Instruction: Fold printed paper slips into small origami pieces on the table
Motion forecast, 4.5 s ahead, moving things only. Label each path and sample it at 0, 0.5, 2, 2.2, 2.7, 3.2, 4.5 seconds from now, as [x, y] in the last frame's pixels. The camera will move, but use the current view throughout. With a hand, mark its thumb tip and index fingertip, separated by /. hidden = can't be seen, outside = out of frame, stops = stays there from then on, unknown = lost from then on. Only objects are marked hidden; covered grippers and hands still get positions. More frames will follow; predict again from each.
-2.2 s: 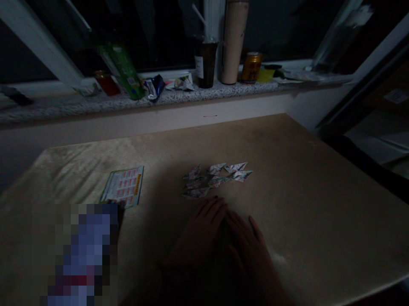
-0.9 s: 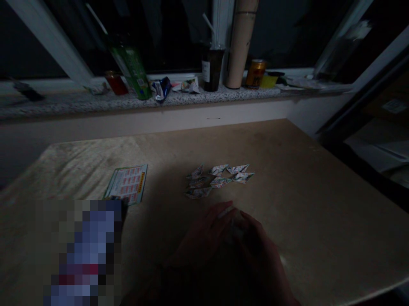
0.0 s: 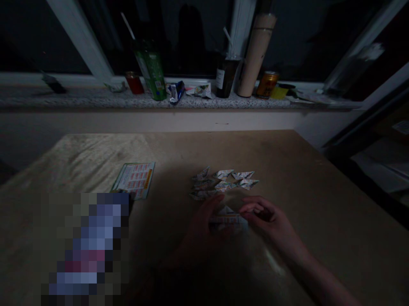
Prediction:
folded printed paper slip: [229, 221] [219, 212] [215, 213] [214, 213] [215, 213] [214, 209] [222, 215]
left hand: [229, 228]/[223, 199] [222, 214]/[214, 193] [225, 218]/[224, 215] [221, 216]/[224, 216] [216, 208]/[218, 210] [222, 216]/[222, 217] [226, 215]/[228, 227]
right hand: [244, 213]/[243, 202] [235, 201]/[230, 191] [236, 222]/[230, 217] [235, 224]/[228, 221] [233, 224]/[227, 222] [232, 220]/[228, 218] [233, 209]/[232, 224]

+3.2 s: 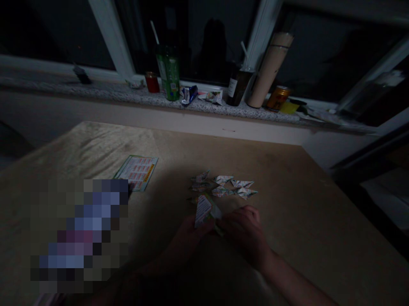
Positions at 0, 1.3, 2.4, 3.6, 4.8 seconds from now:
folded printed paper slip: [208, 212] [214, 219] [218, 222] [223, 223] [227, 221]
left hand: [215, 220]/[214, 222] [218, 220]/[218, 233] [217, 222]/[219, 226] [211, 223]/[212, 238] [210, 235]/[215, 241]
right hand: [224, 227]/[220, 223] [227, 215]/[223, 231] [231, 210]/[222, 223] [227, 213]/[222, 225] [220, 222]/[220, 223]

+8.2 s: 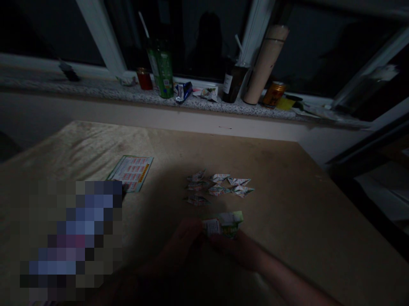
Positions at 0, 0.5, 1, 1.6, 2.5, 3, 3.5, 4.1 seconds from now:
folded printed paper slip: [222, 224] [224, 226] [215, 223] [214, 227] [215, 233] [217, 237] [219, 229] [219, 227]
left hand: [204, 220]/[199, 244] [209, 222]/[201, 243] [204, 213]/[202, 229] [210, 219]/[208, 231] [214, 231]/[205, 245] [214, 239]/[208, 247] [210, 218]/[206, 240] [210, 222]/[210, 238]
right hand: [211, 237]/[204, 234] [212, 240]/[206, 237] [226, 218]/[222, 224] [220, 224]/[220, 233] [222, 227]/[210, 225] [223, 232]/[214, 237] [227, 227]/[216, 217] [229, 208]/[233, 234]

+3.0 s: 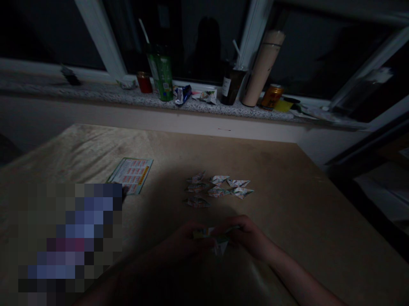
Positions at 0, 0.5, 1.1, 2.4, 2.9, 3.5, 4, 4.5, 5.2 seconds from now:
folded printed paper slip: [217, 239] [219, 230] [219, 228] [216, 236] [218, 233] [218, 233] [219, 227] stops
left hand: [214, 241]/[208, 249] [210, 220]/[206, 242] [210, 223]/[210, 240] [210, 222]/[214, 233] [209, 227]/[213, 245] [208, 222]/[217, 249] [211, 221]/[221, 233] [210, 220]/[219, 234] [205, 214]/[217, 232]
right hand: [223, 234]/[214, 239] [227, 229]/[216, 219] [229, 209]/[233, 235] [218, 227]/[225, 242] [218, 225]/[214, 229] [217, 226]/[214, 229] [217, 221]/[216, 221] [222, 218]/[217, 221] [228, 211]/[216, 217]

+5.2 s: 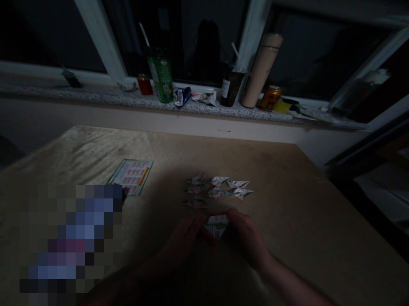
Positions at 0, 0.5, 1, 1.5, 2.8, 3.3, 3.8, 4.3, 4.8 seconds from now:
folded printed paper slip: [217, 225] [215, 226] [211, 227] [216, 219] [209, 217] [202, 220] [203, 221] [202, 223] [203, 226]
left hand: [204, 215]/[216, 233] [203, 217]/[208, 223] [195, 211]/[199, 223] [190, 209]/[204, 214] [203, 229]/[210, 242] [209, 221]/[203, 242] [209, 223]/[207, 240] [210, 224]/[205, 246] [212, 226]/[206, 246]
right hand: [228, 212]/[215, 218] [229, 214]/[214, 215] [222, 217]/[218, 223] [229, 210]/[227, 217] [228, 218]/[221, 217] [220, 232]/[213, 228] [217, 223]/[216, 238] [223, 214]/[221, 246] [219, 219]/[219, 246]

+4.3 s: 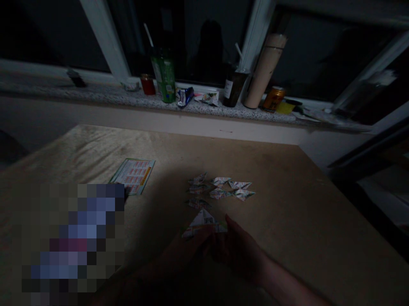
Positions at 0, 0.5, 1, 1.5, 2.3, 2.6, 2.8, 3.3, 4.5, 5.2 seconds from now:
folded printed paper slip: [204, 224] [204, 226] [203, 227] [205, 227] [211, 222] [215, 213] [215, 213] [213, 218] stops
left hand: [211, 225]/[207, 247] [213, 227]/[208, 247] [212, 229]/[209, 253] [213, 227]/[209, 251] [198, 204]/[208, 222] [193, 201]/[201, 224] [194, 202]/[196, 226] [206, 218]/[203, 222] [202, 214]/[204, 223] [205, 212]/[202, 234]
right hand: [225, 215]/[223, 248] [220, 220]/[220, 248] [216, 232]/[219, 248] [216, 233]/[217, 256] [223, 224]/[228, 241] [227, 217]/[232, 230] [228, 215]/[232, 227] [222, 220]/[227, 233] [224, 219]/[228, 234] [225, 217]/[231, 232]

